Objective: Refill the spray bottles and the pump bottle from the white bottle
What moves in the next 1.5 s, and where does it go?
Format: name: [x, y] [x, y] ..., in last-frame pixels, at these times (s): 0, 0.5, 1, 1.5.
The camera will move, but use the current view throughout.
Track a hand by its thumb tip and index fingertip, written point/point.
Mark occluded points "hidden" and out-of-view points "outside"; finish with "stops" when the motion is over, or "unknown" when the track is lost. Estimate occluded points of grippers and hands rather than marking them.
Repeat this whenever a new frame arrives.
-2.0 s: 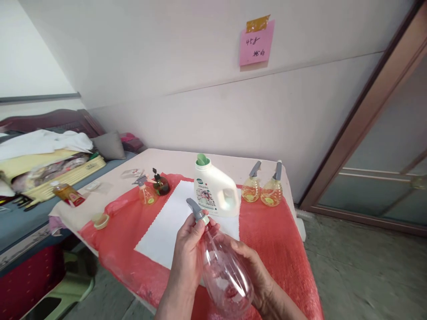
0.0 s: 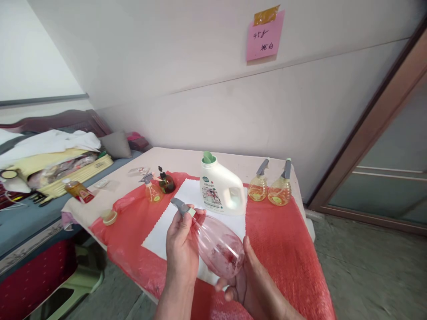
right hand: [243, 235]/[215, 241] [240, 241]/[219, 234] [233, 256]/[228, 228] [232, 267]/[219, 239]

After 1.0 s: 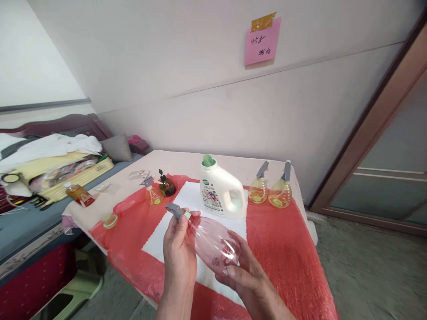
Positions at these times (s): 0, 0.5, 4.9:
pink spray bottle body: [216, 244] [214, 256] [292, 219]
grey spray head with pale green collar: [176, 212] [183, 208] [301, 193]
yellow spray bottle body: [153, 196] [153, 196] [204, 258]
grey spray head with peach collar: [147, 181] [147, 181] [203, 223]
left hand: [184, 214]/[187, 211] [194, 216]/[193, 211] [161, 213]/[172, 215]
right hand: [233, 260]/[228, 232] [232, 271]/[219, 243] [200, 238]/[201, 232]

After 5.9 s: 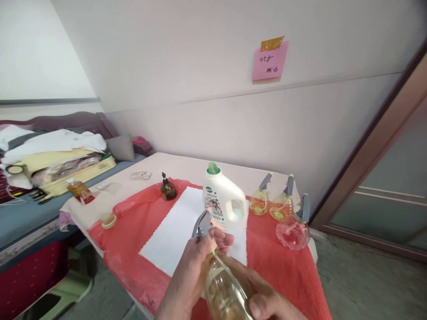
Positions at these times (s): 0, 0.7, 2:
yellow spray bottle body: [227, 290] [217, 271] [211, 263]
grey spray head with peach collar: [202, 225] [191, 228] [117, 235]
left hand: [210, 230]/[222, 237] [205, 225]/[211, 232] [129, 223]/[139, 229]
right hand: [247, 306]/[212, 250] [209, 300]/[218, 247] [211, 278]/[219, 245]

